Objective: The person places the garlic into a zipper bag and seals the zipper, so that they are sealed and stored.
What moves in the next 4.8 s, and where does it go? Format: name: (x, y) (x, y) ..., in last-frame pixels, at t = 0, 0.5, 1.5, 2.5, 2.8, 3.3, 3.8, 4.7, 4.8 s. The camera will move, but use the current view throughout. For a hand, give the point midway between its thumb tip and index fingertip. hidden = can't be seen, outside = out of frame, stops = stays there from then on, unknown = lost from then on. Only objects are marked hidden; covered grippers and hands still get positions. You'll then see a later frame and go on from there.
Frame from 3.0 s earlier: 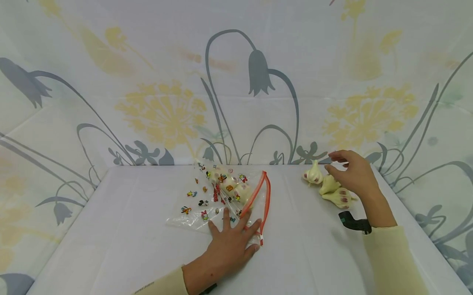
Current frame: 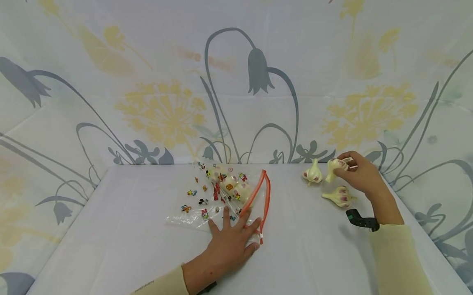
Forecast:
garlic bulb: (337, 168) (320, 169) (278, 193) (264, 201) (262, 202) (258, 202) (253, 199) stops
right hand: (335, 164) (317, 166) (277, 191) (267, 199) (263, 201) (260, 202) stops

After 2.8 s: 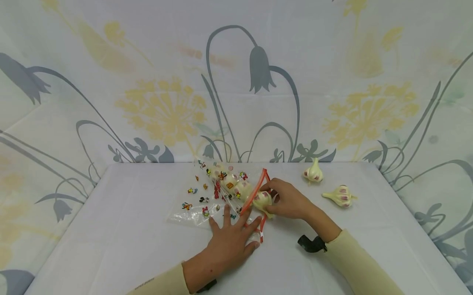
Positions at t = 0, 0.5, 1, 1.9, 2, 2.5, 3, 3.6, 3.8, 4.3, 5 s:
garlic bulb: (262, 201) (258, 200) (253, 198) (250, 196) (250, 197) (248, 197) (244, 196) (239, 191) (237, 189) stops
right hand: (264, 200) (260, 201) (257, 198) (258, 199) (260, 197) (261, 199) (256, 200) (255, 200) (253, 200) (254, 206) (279, 201)

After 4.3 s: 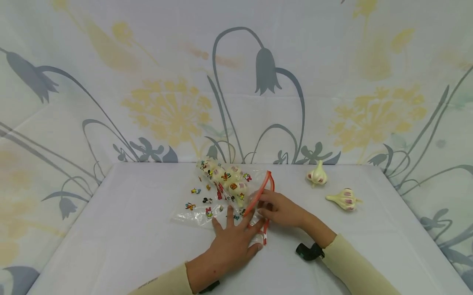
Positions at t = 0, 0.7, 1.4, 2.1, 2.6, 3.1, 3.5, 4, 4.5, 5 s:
garlic bulb: (346, 199) (346, 199) (346, 199) (346, 199) (346, 199) (344, 199) (342, 200) (333, 200) (317, 200) (305, 199)
right hand: (257, 207) (283, 202) (308, 199) (330, 195) (337, 197) (339, 198) (337, 199) (329, 199) (314, 199) (301, 199)

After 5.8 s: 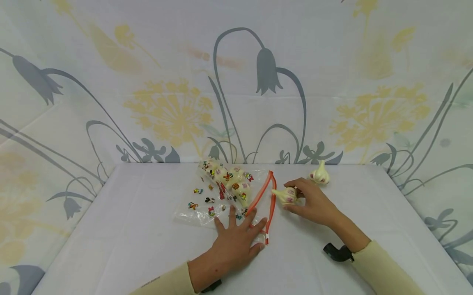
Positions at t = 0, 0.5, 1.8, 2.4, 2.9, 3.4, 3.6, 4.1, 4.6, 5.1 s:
garlic bulb: (287, 196) (281, 194) (266, 191) (260, 188) (256, 185) (252, 183) stops
right hand: (286, 196) (278, 195) (272, 192) (268, 193) (265, 192) (264, 189) (263, 189) (259, 191) (263, 193) (279, 179)

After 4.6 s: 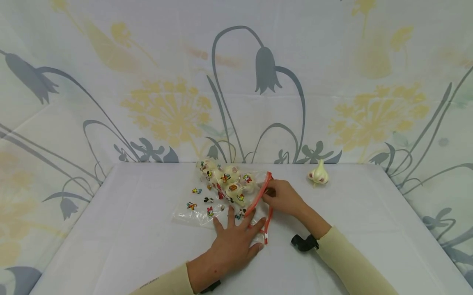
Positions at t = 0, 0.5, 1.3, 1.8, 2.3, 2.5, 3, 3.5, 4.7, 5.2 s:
garlic bulb: (319, 175) (319, 175) (319, 175) (318, 171) (314, 172) (312, 172) (305, 176) (296, 186) (274, 197) (271, 198)
right hand: (262, 193) (278, 179) (312, 160) (317, 167) (311, 172) (310, 172) (302, 176) (290, 189) (271, 200) (267, 202)

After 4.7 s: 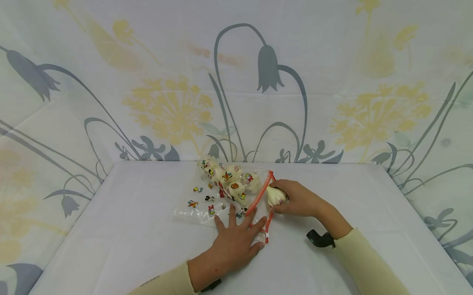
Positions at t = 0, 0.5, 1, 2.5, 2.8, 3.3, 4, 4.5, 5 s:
garlic bulb: (276, 196) (273, 198) (271, 198) (268, 198) (266, 198) (263, 197) (259, 196) (255, 194) (252, 193)
right hand: (272, 199) (268, 201) (267, 201) (266, 202) (266, 202) (266, 200) (267, 198) (266, 196) (262, 193)

